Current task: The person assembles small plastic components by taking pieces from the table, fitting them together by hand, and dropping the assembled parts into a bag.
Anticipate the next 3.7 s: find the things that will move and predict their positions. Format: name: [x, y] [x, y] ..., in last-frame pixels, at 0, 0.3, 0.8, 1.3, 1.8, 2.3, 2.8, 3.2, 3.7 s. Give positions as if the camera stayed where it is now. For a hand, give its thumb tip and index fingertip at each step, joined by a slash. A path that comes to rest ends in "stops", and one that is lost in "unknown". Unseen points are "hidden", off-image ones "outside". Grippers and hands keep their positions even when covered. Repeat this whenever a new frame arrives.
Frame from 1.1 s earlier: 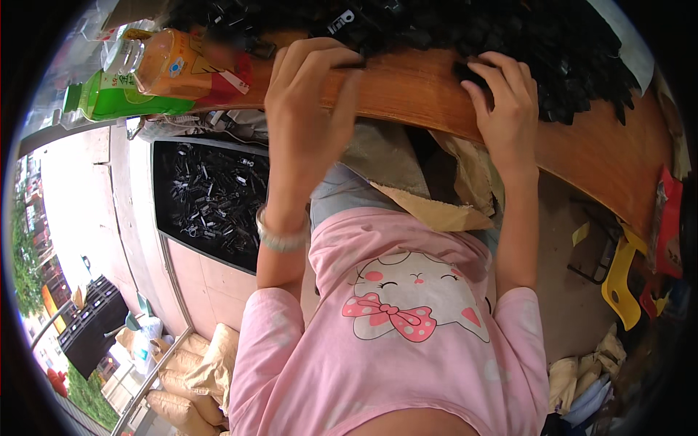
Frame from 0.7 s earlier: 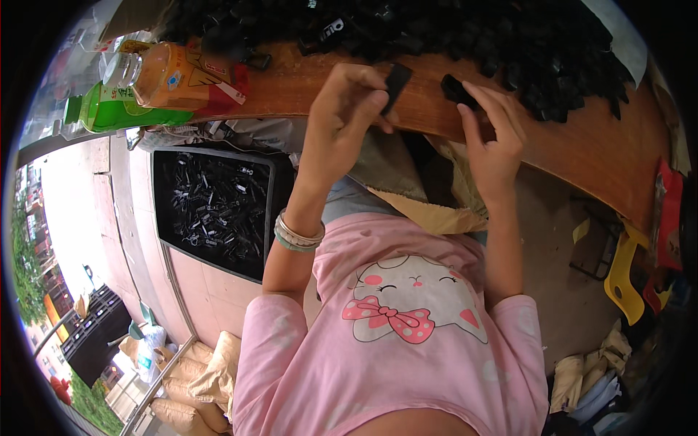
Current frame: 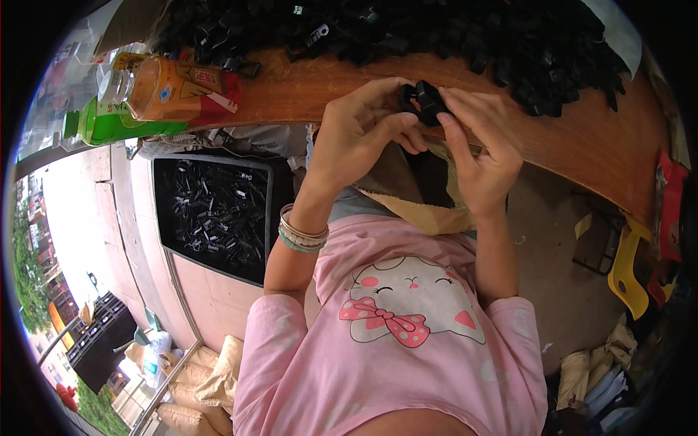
black plastic clip shell: [409, 100] [415, 104] [375, 114] [381, 138] [386, 162] [388, 176] hidden hidden hidden
black plastic clip shell: hidden hidden hidden hidden [424, 95] [428, 113] [423, 109] [422, 107] [429, 164]
black plastic clip insert: hidden hidden hidden hidden [495, 93] [482, 103] [440, 93] [438, 105] [442, 166]
left hand: [412, 120]/[412, 88] [423, 119]/[423, 89] [394, 57]/[388, 61] [380, 60]/[387, 43] [425, 107]/[409, 85] [427, 125]/[413, 102] [425, 121]/[414, 98] [421, 121]/[412, 96] [429, 165]/[436, 145]
right hand: [441, 120]/[443, 96] [443, 122]/[433, 95] [476, 47]/[465, 18] [463, 70]/[455, 43] [480, 97]/[497, 48] [471, 95]/[468, 64] [451, 104]/[448, 80] [444, 113]/[440, 91] [463, 165]/[452, 148]

